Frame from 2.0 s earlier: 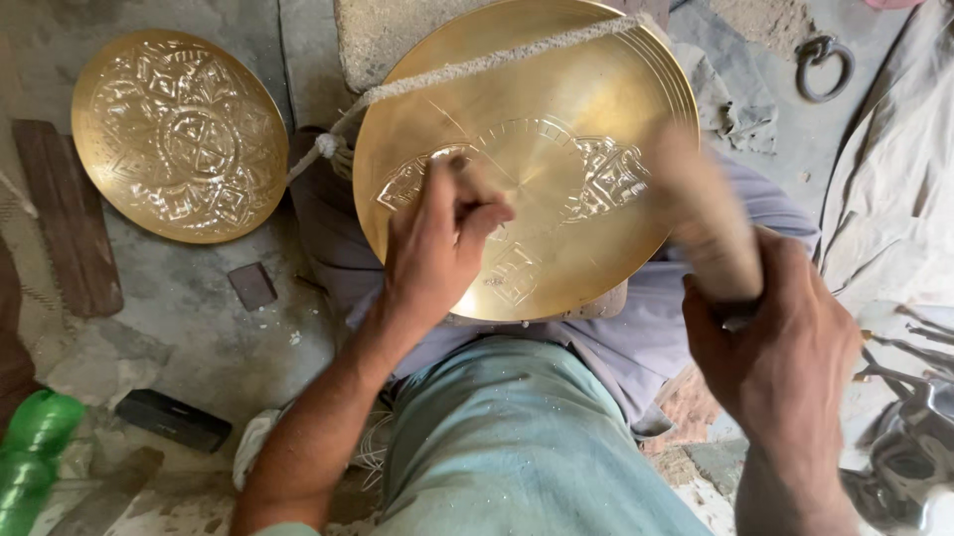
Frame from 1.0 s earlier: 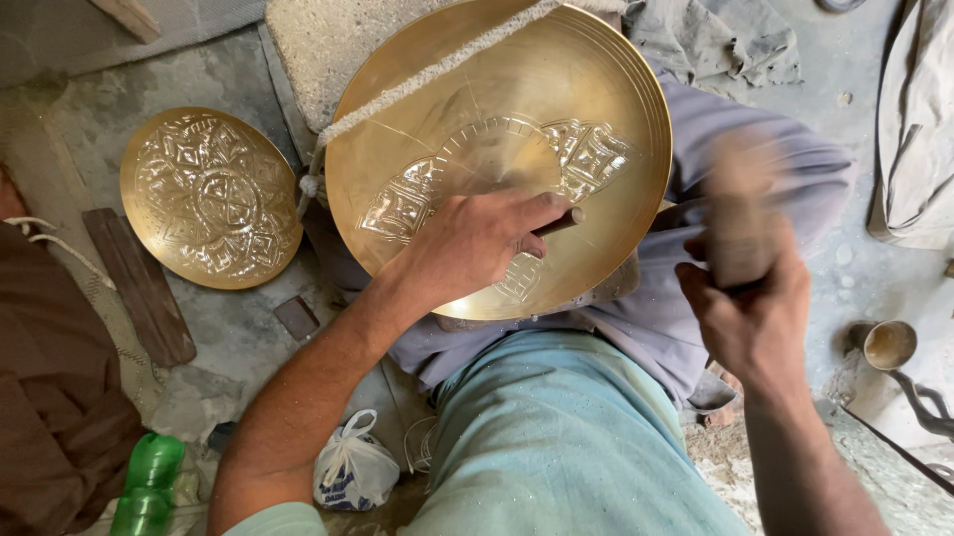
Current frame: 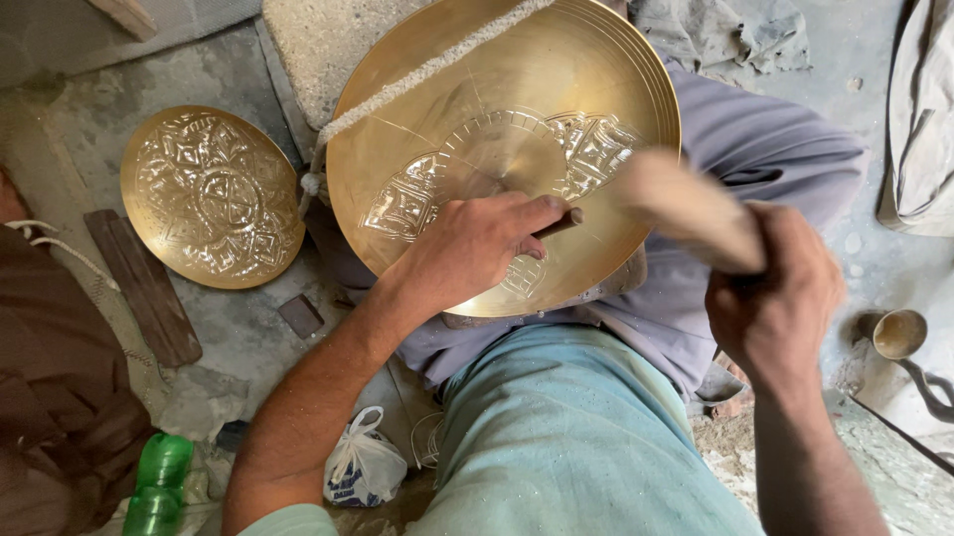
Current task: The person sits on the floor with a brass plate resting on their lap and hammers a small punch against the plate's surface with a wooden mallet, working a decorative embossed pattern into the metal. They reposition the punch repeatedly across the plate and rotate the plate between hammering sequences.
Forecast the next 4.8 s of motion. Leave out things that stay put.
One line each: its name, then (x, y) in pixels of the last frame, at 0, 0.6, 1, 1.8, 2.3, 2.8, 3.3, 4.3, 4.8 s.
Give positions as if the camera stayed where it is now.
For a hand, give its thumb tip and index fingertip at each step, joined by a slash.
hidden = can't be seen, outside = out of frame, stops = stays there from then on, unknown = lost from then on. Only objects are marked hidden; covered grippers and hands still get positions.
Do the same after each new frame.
wooden mallet: (715, 231) (686, 239) (695, 238) (607, 188) (694, 175) (731, 204) (725, 237) (700, 255) (698, 247)
small metal punch: (555, 223) (547, 227) (494, 220) (512, 217) (522, 216) (557, 218) (509, 206) (586, 229) (571, 230)
left hand: (542, 246)/(566, 207) (533, 250)/(549, 211) (518, 236)/(504, 214) (512, 239)/(491, 242) (538, 234)/(521, 203) (547, 233)/(558, 205) (543, 226)/(520, 198) (553, 231)/(607, 212) (543, 232)/(589, 209)
right hand: (732, 265)/(741, 227) (699, 264)/(714, 234) (713, 259)/(719, 215) (667, 161)/(626, 134) (748, 194)/(726, 158) (755, 211)/(754, 172) (766, 248)/(768, 202) (703, 302)/(750, 245) (709, 281)/(740, 221)

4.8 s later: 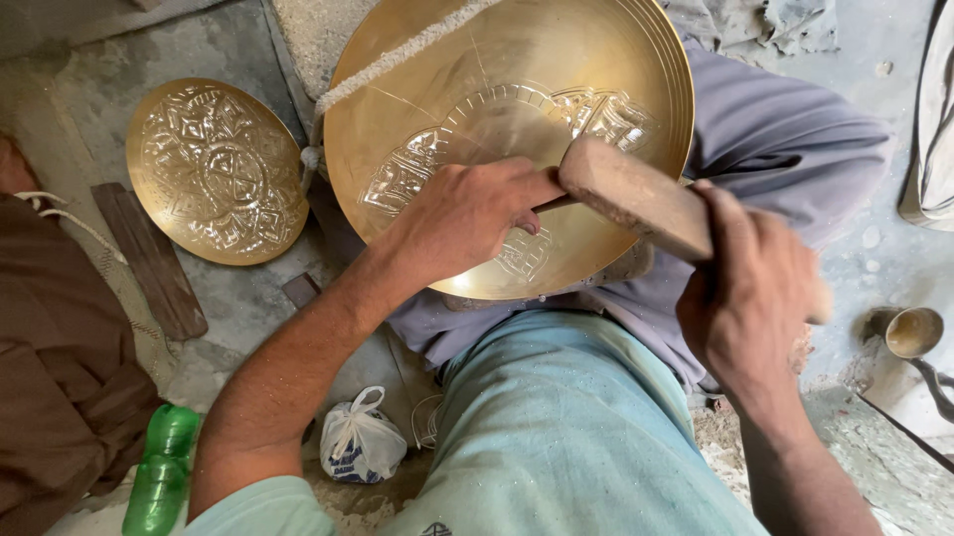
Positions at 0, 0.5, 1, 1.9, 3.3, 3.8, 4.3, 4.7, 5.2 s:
wooden mallet: (686, 223) (693, 219) (698, 250) (675, 277) (745, 231) (695, 172) (540, 143) (540, 162) (614, 88)
small metal punch: (553, 203) (530, 195) (518, 195) (562, 225) (557, 191) (526, 177) (449, 202) (454, 239) (479, 183)
left hand: (525, 205)/(571, 180) (509, 215)/(533, 179) (510, 218)/(518, 181) (516, 218)/(569, 213) (535, 202)/(573, 164) (520, 196)/(524, 160) (471, 205)/(456, 198) (470, 206)/(454, 206) (503, 196)/(484, 178)
right hand: (697, 260)/(729, 195) (689, 251)/(718, 171) (706, 284)/(712, 200) (656, 313)/(712, 263) (730, 257)/(781, 228) (721, 180)/(721, 130) (635, 171)/(558, 93) (626, 141)/(552, 88) (701, 116)/(655, 59)

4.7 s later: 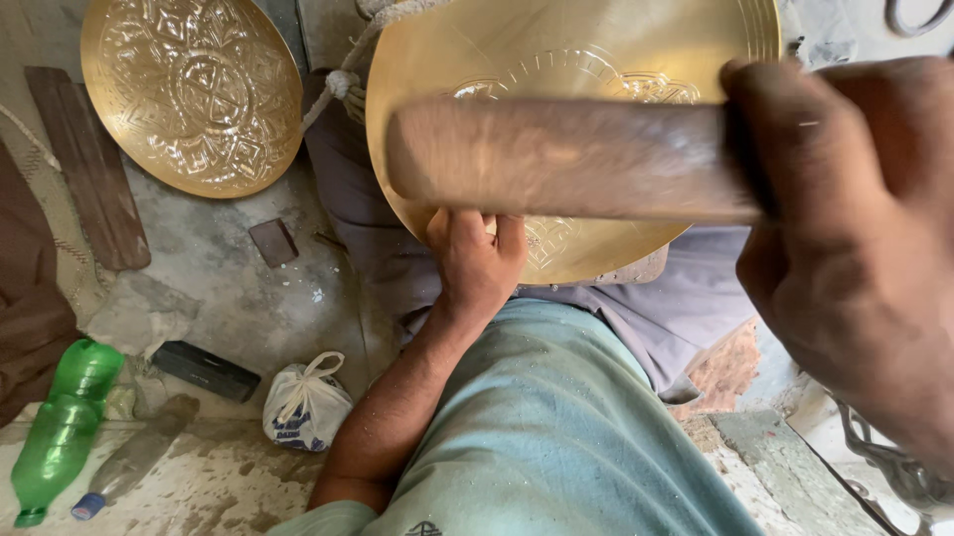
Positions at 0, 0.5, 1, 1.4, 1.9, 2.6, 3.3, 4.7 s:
wooden mallet: (671, 161) (748, 93) (781, 255) (819, 296) (841, 239) (754, 144) (797, 221) (660, 164)
small metal punch: (489, 223) (539, 167) (628, 204) (644, 193) (580, 158) (548, 168) (603, 189) (486, 211)
left hand: (515, 190)/(496, 186) (562, 187)/(545, 163) (587, 195)/(638, 188) (597, 203)/(662, 173) (592, 189)/(600, 154) (564, 199)/(550, 162) (577, 204)/(611, 173) (522, 194)/(501, 185)
right hand: (778, 158)/(739, 74) (837, 147)/(820, 70) (758, 279)/(786, 254) (732, 299)/(798, 276) (770, 291)/(815, 267) (800, 178)/(800, 144) (770, 252)/(794, 223) (752, 204)/(710, 124)

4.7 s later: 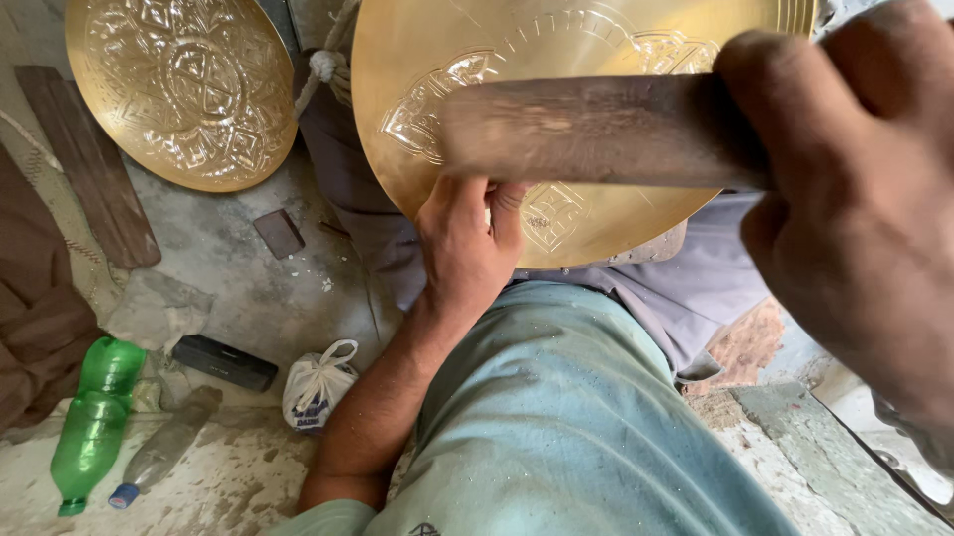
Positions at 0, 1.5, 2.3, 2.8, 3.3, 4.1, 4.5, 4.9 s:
wooden mallet: (686, 131) (767, 271) (755, 200) (761, 223) (866, 241) (651, 107) (651, 103) (616, 33)
small metal punch: (490, 194) (613, 180) (561, 163) (595, 165) (594, 147) (478, 185) (481, 171) (475, 149)
left hand: (529, 173)/(506, 164) (602, 207)/(628, 174) (573, 196)/(562, 149) (583, 195)/(592, 148) (573, 174)/(600, 130) (516, 168)/(492, 165) (511, 163)/(484, 166) (522, 152)/(493, 150)
right hand: (794, 173)/(746, 81) (726, 303)/(762, 283) (807, 229)/(826, 167) (803, 260)/(810, 205) (777, 251)/(860, 203) (758, 113)/(733, 59) (756, 106)/(716, 38) (770, 72)/outside

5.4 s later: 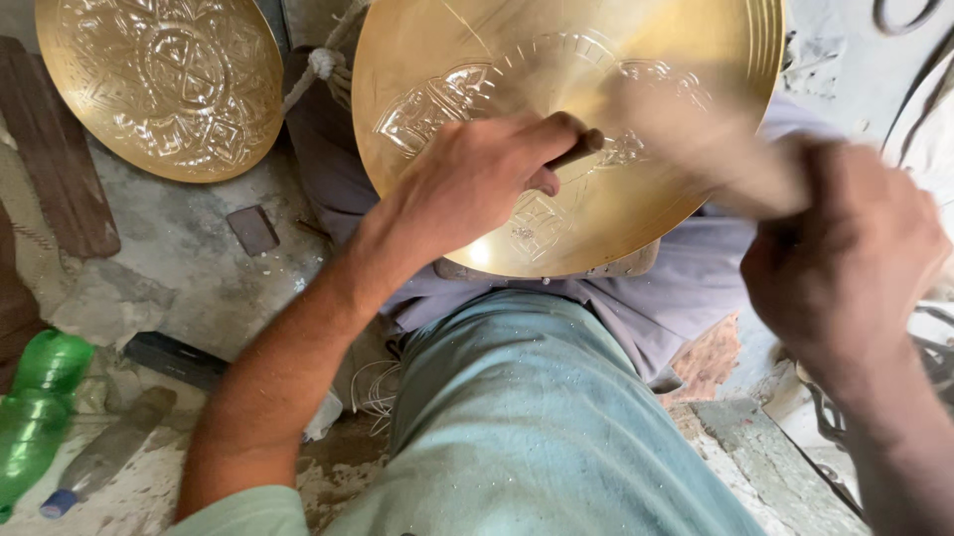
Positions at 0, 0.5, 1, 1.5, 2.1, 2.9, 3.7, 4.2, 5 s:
wooden mallet: (745, 164) (779, 155) (662, 124) (480, 72) (535, 64) outside (916, 230) (823, 62) (841, 37)
small metal punch: (574, 150) (592, 152) hidden hidden hidden (455, 97) (506, 172) (526, 182) (572, 159)
left hand: (559, 166)/(570, 135) (559, 162)/(591, 134) (497, 155)/(466, 141) (472, 164)/(446, 145) (473, 155)/(445, 138) (480, 129)/(446, 95) (555, 169)/(526, 158) (576, 177)/(547, 172) (611, 159)/(582, 147)
right hand: (809, 208)/(798, 157) (799, 189)/(803, 153) (775, 135)/(715, 56) (688, 90)/(623, 10) (620, 51)/outside (804, 83)/outside (827, 273)/(877, 245) outside outside

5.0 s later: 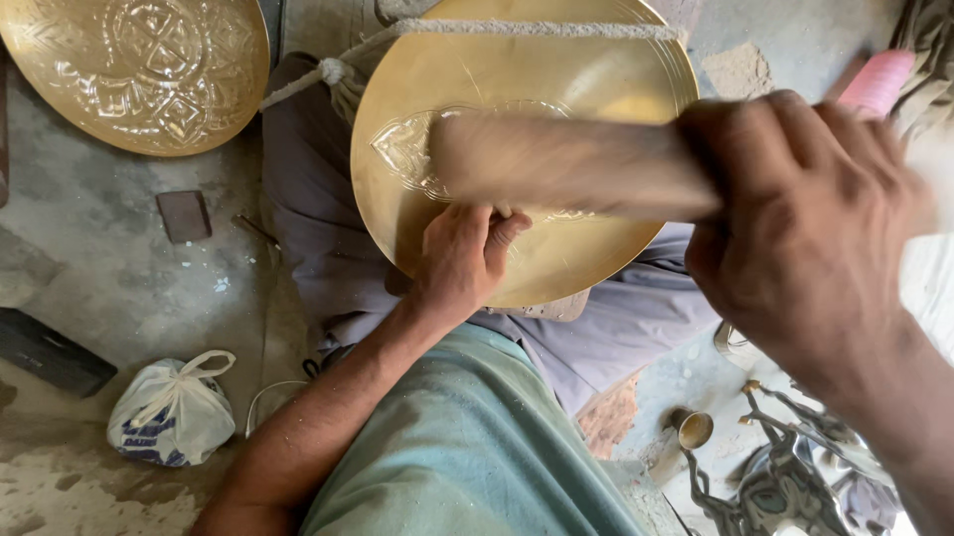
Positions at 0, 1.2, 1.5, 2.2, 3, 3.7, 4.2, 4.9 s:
wooden mallet: (663, 171) (698, 289) (774, 281) (738, 321) (714, 299) (676, 224) (652, 333) (658, 329)
small metal punch: (498, 213) (567, 222) (594, 216) (623, 252) (530, 199) (540, 228) (612, 268) (600, 271)
left hand: (527, 220)/(506, 205) (562, 235)/(565, 211) (589, 240)/(608, 189) (592, 257)/(636, 241) (562, 220)/(543, 193) (554, 241)/(545, 218) (577, 250)/(609, 254) (568, 253)/(607, 255)
right hand: (724, 180)/(693, 147) (741, 315)/(755, 289) (756, 329)/(803, 303) (705, 339)/(728, 323) (692, 337)/(721, 318) (705, 255)/(711, 233) (663, 357)/(684, 347) (665, 358)/(711, 346)

